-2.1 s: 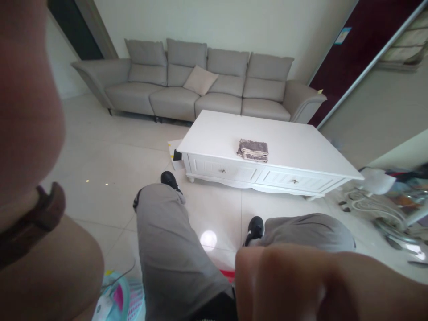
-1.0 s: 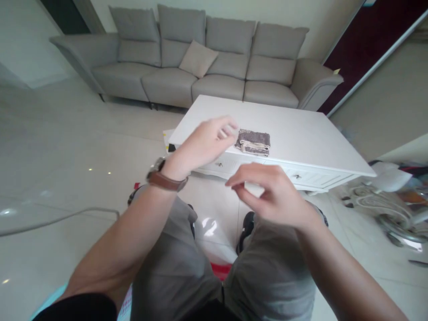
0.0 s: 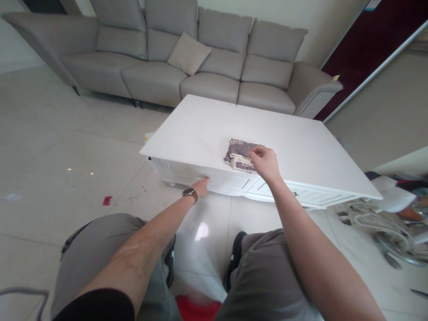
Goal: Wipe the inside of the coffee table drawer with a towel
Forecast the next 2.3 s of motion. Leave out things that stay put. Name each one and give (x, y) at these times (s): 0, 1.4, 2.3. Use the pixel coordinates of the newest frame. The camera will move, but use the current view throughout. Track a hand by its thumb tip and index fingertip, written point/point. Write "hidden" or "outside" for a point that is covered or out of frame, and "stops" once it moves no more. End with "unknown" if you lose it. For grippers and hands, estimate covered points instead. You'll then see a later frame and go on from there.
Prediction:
white-fronted wooden drawer: (206, 178) (204, 191) (202, 197)
left hand: (206, 192)/(211, 181) (201, 227)/(206, 211) (199, 241)/(204, 225)
right hand: (251, 154)/(248, 157) (250, 168)/(249, 165) (246, 172)/(247, 161)

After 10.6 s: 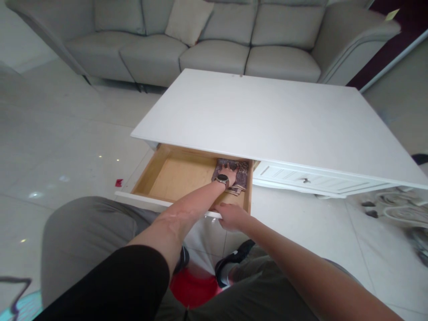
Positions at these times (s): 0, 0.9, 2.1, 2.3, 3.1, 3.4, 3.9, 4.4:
folded brown patterned towel: (231, 175) (180, 164) (232, 185) (232, 190) (173, 181) (174, 181) (178, 169) (180, 165)
left hand: (238, 181)/(240, 167) (181, 169)/(184, 157) (235, 197)/(238, 179) (231, 201)/(237, 186) (169, 196)/(180, 173) (168, 196)/(180, 173) (174, 183)/(184, 161) (179, 178)/(186, 158)

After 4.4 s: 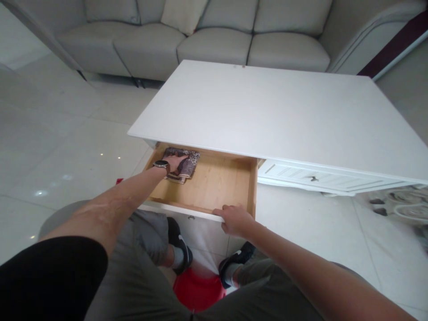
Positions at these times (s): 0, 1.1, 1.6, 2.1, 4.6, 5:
folded brown patterned towel: (181, 164) (235, 174) (235, 185) hidden (210, 171) (231, 176)
white-fronted wooden drawer: (201, 184) (193, 181) stops
left hand: (180, 178)/(187, 156) (236, 187)/(241, 168) (233, 197)/(242, 180) unknown

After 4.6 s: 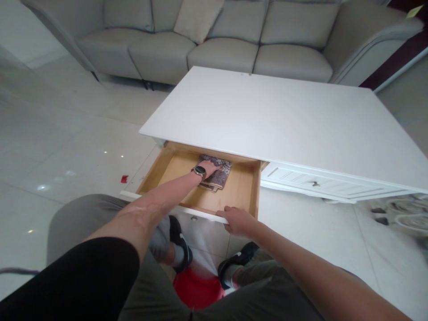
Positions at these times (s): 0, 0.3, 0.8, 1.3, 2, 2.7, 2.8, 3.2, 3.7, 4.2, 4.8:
folded brown patterned towel: (214, 172) (234, 178) (239, 178) (237, 192) (198, 187) (180, 180) (181, 178) (184, 169) (186, 165) stops
left hand: (215, 170)/(222, 166) (233, 173)/(241, 171) (240, 175)/(245, 172) (232, 193)/(246, 186) (194, 187)/(206, 178) (173, 183)/(185, 173) (175, 180)/(186, 169) (180, 173)/(189, 163) (182, 165)/(192, 158) (182, 170)/(193, 158) (183, 172)/(193, 158)

